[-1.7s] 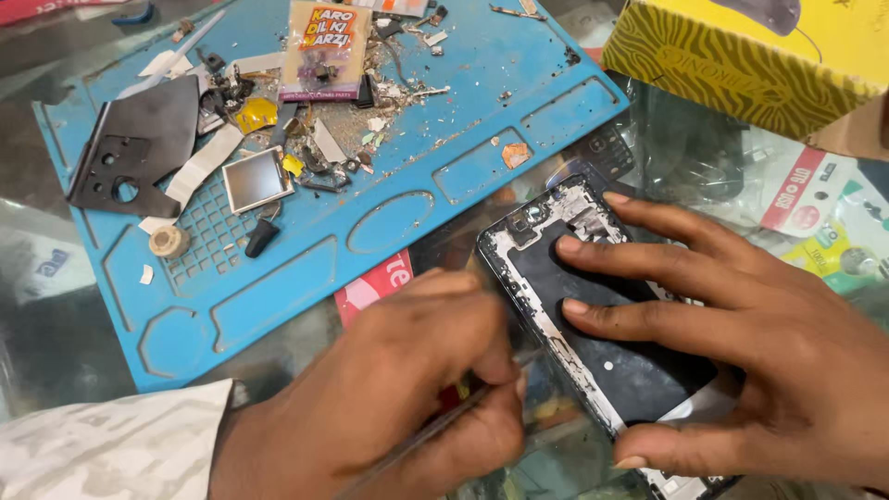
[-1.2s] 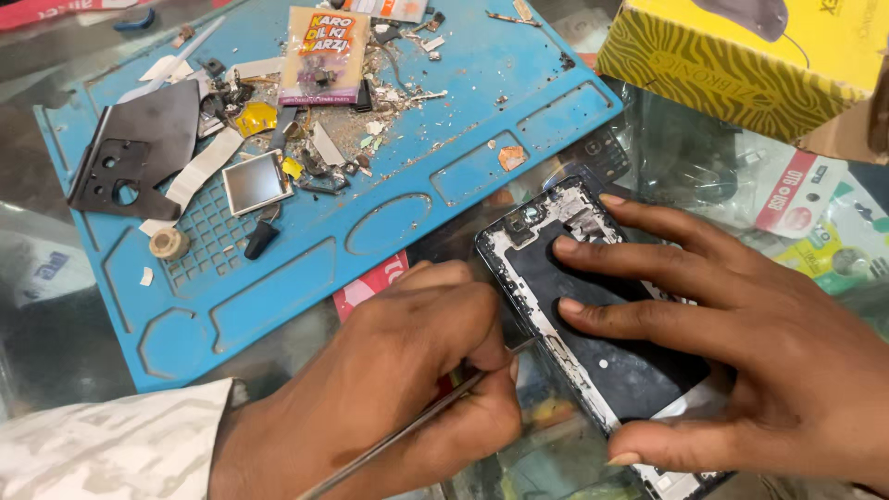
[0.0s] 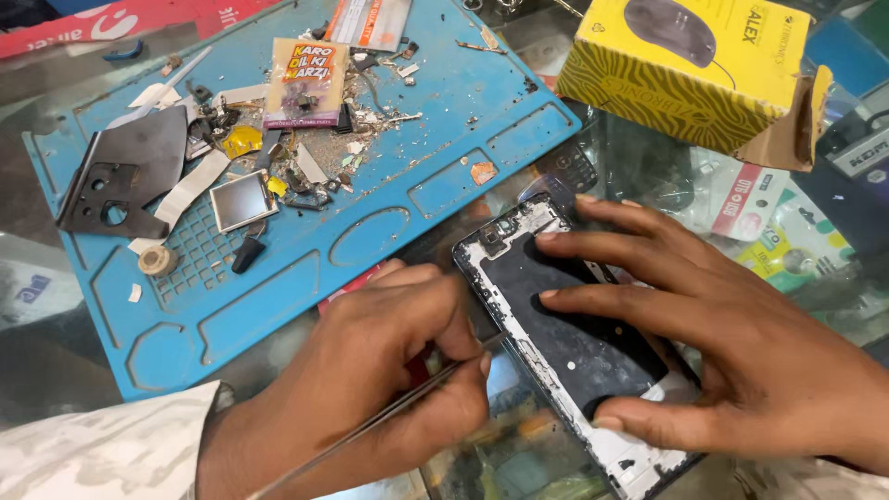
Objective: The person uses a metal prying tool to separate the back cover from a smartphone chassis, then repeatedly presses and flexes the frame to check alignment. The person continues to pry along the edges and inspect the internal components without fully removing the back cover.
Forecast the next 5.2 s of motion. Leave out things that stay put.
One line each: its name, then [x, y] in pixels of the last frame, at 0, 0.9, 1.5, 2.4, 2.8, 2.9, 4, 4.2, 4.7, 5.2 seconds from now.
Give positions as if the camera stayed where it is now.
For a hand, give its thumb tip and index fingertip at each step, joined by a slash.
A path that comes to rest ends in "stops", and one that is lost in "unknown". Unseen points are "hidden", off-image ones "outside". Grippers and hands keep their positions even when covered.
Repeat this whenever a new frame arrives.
thin metal tweezers: [378, 418] [396, 419] [441, 443] [396, 437] [407, 411] [411, 420] [436, 414] [438, 411] [432, 404] [436, 427]
black and silver smartphone chassis: [583, 344] [594, 351] [591, 349] [588, 341] [617, 323] [616, 330] [605, 347] stops
left hand: [468, 392]/[444, 382] [480, 402]/[453, 389] [493, 426]/[461, 397] [500, 403]/[471, 381] [503, 384]/[479, 361] [502, 380]/[473, 364] [501, 409]/[473, 391] [502, 404]/[479, 377] [491, 398]/[479, 370] [503, 423]/[484, 393]
right hand: [599, 427]/[548, 303] [599, 457]/[543, 303] [597, 446]/[541, 300] [587, 441]/[557, 300] [603, 420]/[578, 281] [614, 425]/[581, 289] [607, 453]/[570, 312] stops

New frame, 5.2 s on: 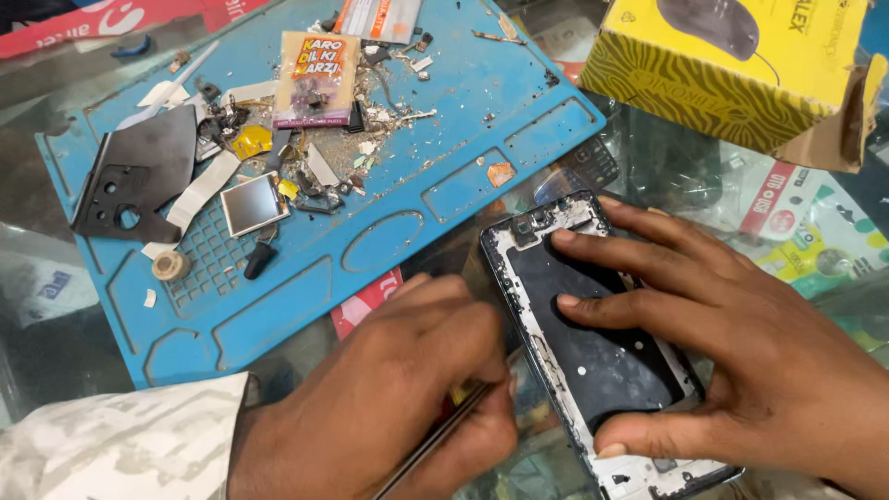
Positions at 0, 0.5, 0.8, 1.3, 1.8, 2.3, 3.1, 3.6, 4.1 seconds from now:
thin metal tweezers: [442, 433] [461, 463] [455, 455] [476, 480] [479, 491] [482, 487] [477, 490] [472, 494] [469, 492]
left hand: [509, 430]/[489, 400] [503, 458]/[485, 430] [510, 452]/[484, 424] [521, 480]/[517, 444] [509, 492]/[495, 466] [516, 490]/[501, 464] [512, 489]/[500, 466] [502, 498]/[493, 473] [509, 490]/[497, 468]
right hand: [608, 457]/[572, 312] [602, 451]/[570, 307] [600, 450]/[566, 310] [584, 416]/[568, 306] [582, 393]/[579, 295] [585, 375]/[577, 300] stops

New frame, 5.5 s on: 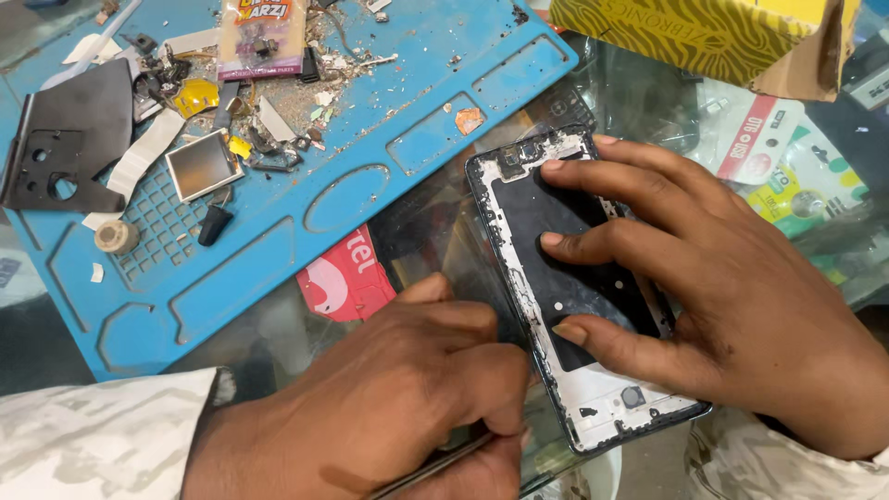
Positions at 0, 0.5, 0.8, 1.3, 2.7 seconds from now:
thin metal tweezers: [438, 462] [438, 456] [435, 463] [436, 461] [536, 426]
black and silver smartphone chassis: [586, 286] [587, 286] [589, 288] [589, 285] [589, 230]
left hand: [508, 471]/[483, 441] [505, 452]/[482, 429] [505, 462]/[479, 443] [522, 452]/[496, 425] [532, 434]/[568, 359]
right hand: [572, 333]/[564, 253] [572, 333]/[567, 253] [576, 335]/[566, 254] [573, 337]/[569, 255] [693, 321]/[689, 275]

